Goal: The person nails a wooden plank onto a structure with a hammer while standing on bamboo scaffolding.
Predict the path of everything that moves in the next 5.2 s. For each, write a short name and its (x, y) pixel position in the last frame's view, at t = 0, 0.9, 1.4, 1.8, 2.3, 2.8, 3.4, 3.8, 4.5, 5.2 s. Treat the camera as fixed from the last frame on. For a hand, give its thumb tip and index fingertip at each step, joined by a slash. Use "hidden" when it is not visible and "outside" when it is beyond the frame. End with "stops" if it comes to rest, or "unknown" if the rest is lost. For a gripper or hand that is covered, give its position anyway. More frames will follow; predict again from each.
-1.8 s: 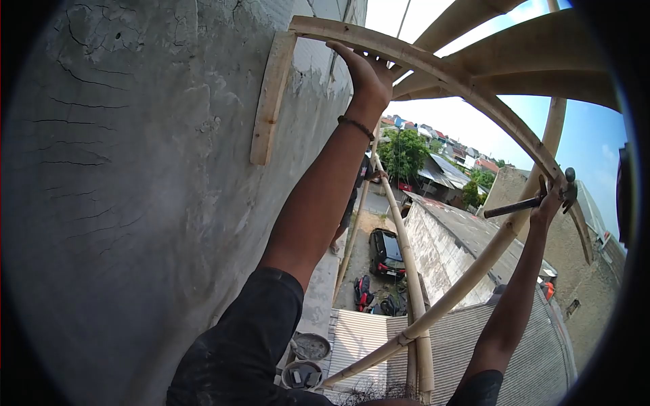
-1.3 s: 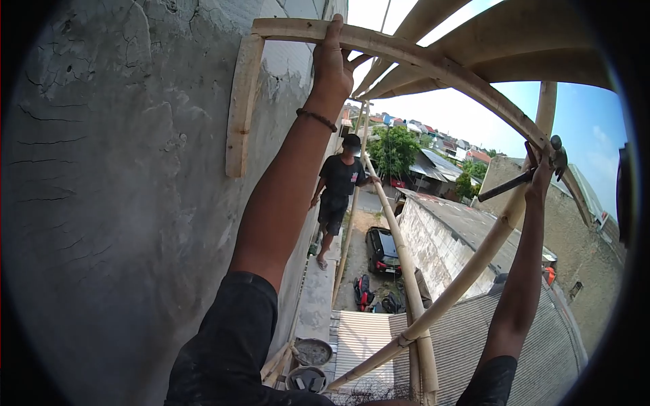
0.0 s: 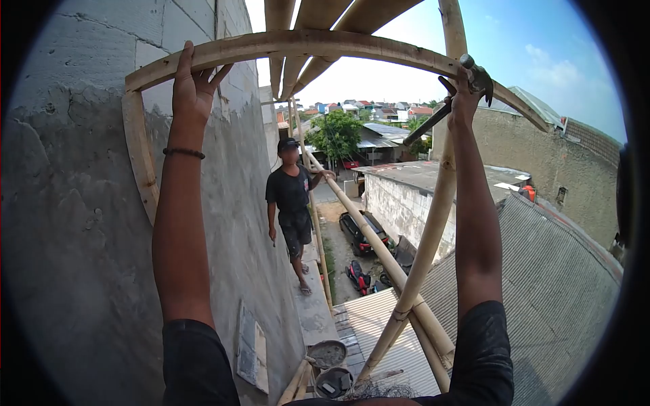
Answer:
long wooden plank: (350, 45) (298, 43) (307, 42) (311, 43) (322, 43) (383, 49) (364, 45) (356, 44) (357, 43) (348, 46)
right hand: (460, 68)/(470, 71) (461, 72)/(454, 71) (458, 67)/(456, 65) (457, 66)/(454, 66) (459, 68)/(456, 68) (459, 70)/(461, 76) (460, 66)/(460, 69) (459, 64)/(457, 66) stops

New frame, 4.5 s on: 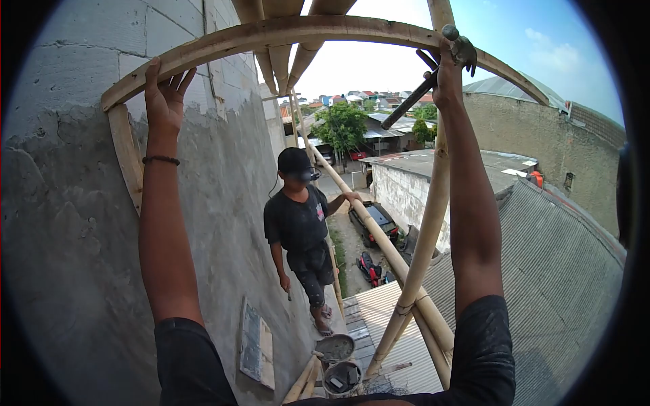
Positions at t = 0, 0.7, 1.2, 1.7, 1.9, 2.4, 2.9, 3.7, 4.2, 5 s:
long wooden plank: (325, 28) (316, 33) (309, 34) (365, 59) (418, 121) (524, 304) (519, 396) outside outside outside
claw hammer: (432, 81) (435, 80) (434, 87) (516, 175) (563, 233) hidden hidden hidden outside outside
left hand: (158, 61)/(166, 58) (157, 62)/(164, 58) (157, 64)/(164, 58) (202, 62)/(218, 50) (282, 114)/(299, 90) (455, 305)/(469, 257) (498, 346)/(507, 335) outside unknown
right hand: (444, 38)/(444, 40) (443, 40)/(440, 41) (444, 44)/(439, 46) (543, 141)/(535, 134) (592, 208)/(586, 197) unknown

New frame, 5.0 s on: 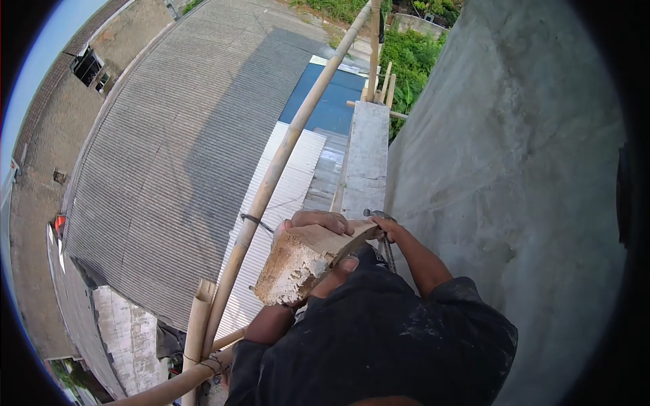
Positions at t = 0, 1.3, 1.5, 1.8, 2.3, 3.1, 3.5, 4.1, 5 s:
long wooden plank: (330, 247) (361, 138) (361, 136) (367, 140) (354, 143) (356, 123) (347, 126) (337, 114) (353, 128)
claw hammer: (385, 235) (434, 122) (436, 118) (443, 93) (391, 128) (449, 51) (419, 68) (400, 125) (472, 104)
left hand: (361, 260)/(303, 212) (378, 136)/(350, 111) (381, 136)/(354, 114) (394, 140)/(364, 118) (365, 116)/(340, 104) (385, 112)/(357, 93) (370, 114)/(344, 92) (349, 80)/(326, 78) (385, 123)/(357, 98)
right hand: (370, 216)/(367, 226) (441, 125)/(423, 129) (432, 114)/(434, 102) (429, 99)/(436, 83) (388, 137)/(391, 110) (425, 61)/(437, 38) (401, 80)/(413, 55) (388, 121)/(396, 108) (475, 76)/(456, 84)

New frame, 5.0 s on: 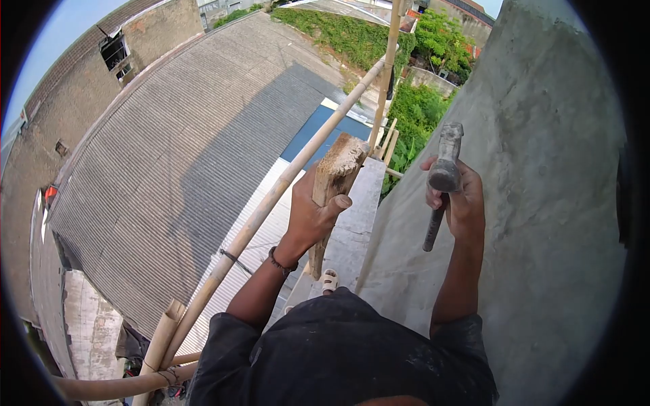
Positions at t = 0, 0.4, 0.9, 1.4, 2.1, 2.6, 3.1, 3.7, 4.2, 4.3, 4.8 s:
long wooden plank: (327, 198) (313, 203) (287, 210) (284, 215) (281, 214) (288, 221) (289, 222) (283, 220) (273, 214) (278, 214) (287, 198)
claw hammer: (442, 188) (453, 171) (382, 170) (416, 166) (374, 175) (423, 167) (464, 159) (467, 149) (393, 163) (467, 157) (412, 245)
left hand: (353, 201)/(339, 168) (342, 208)/(326, 171) (300, 209)/(307, 180) (284, 215)/(300, 188) (279, 219)/(302, 188) (284, 219)/(305, 191) (287, 212)/(308, 178) (284, 217)/(308, 160) (278, 209)/(300, 159) (280, 207)/(299, 159) (299, 185)/(293, 140)
right hand: (449, 162)/(432, 167) (437, 176)/(437, 166) (373, 191)/(391, 162) (383, 191)/(389, 162) (366, 215)/(386, 159) (405, 193)/(413, 163) (420, 198)/(428, 149) (417, 177)/(417, 152) (388, 197)/(398, 164) (460, 175)/(448, 135) (373, 244)/(384, 229)

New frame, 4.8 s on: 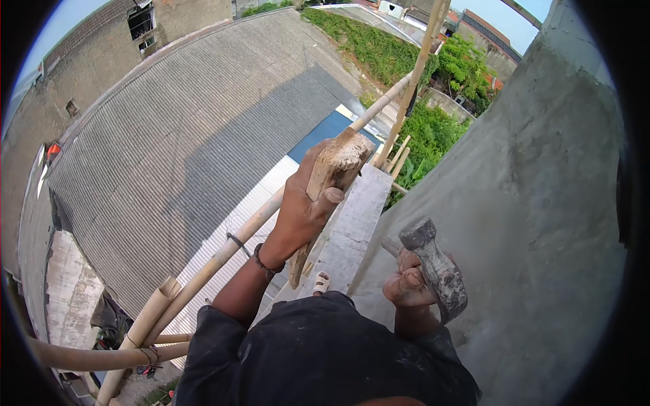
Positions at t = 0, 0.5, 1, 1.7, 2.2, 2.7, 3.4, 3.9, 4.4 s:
long wooden plank: (323, 203) (315, 193) (327, 200) (331, 212) (364, 212) (395, 209) (396, 199) (383, 192) (381, 201)
claw hammer: (429, 264) (415, 211) (428, 267) (436, 215) (433, 222) (488, 221) (447, 233) (455, 226) (446, 204)
left hand: (344, 194)/(333, 146) (315, 174)/(322, 156) (339, 178)/(336, 159) (292, 158)/(361, 189) (378, 174)/(404, 181) (403, 176)/(413, 180) (398, 193)/(396, 170) (403, 189)/(389, 166) (399, 207)/(381, 177)
right hand: (395, 259)/(404, 246) (393, 212)/(397, 222) (418, 261)/(411, 253) (439, 205)/(426, 203) (396, 256)/(407, 161) (493, 212)/(472, 202) (459, 228)/(438, 223) (436, 212)/(458, 193) (420, 200)/(426, 190)

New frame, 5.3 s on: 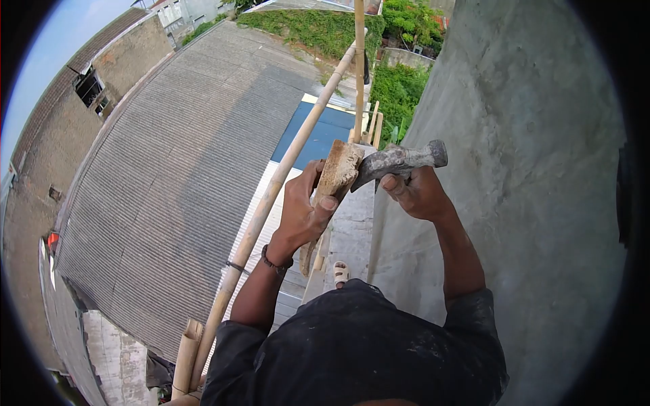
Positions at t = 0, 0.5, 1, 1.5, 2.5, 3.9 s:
long wooden plank: (330, 195) (316, 190) (333, 201) (313, 224) (312, 190) (330, 172)
claw hammer: (400, 165) (404, 181) (401, 187) (417, 195) (395, 205) (451, 239)
left hand: (335, 198)/(332, 167) (318, 200)/(314, 169) (341, 220)/(331, 177) (313, 245)/(332, 200) (304, 190)/(314, 146) (320, 137)/(309, 103)
right hand: (379, 183)/(375, 170) (380, 183)/(378, 179) (370, 194)/(375, 190) (427, 180)/(411, 195) (413, 181)/(382, 184) (417, 221)/(437, 196)

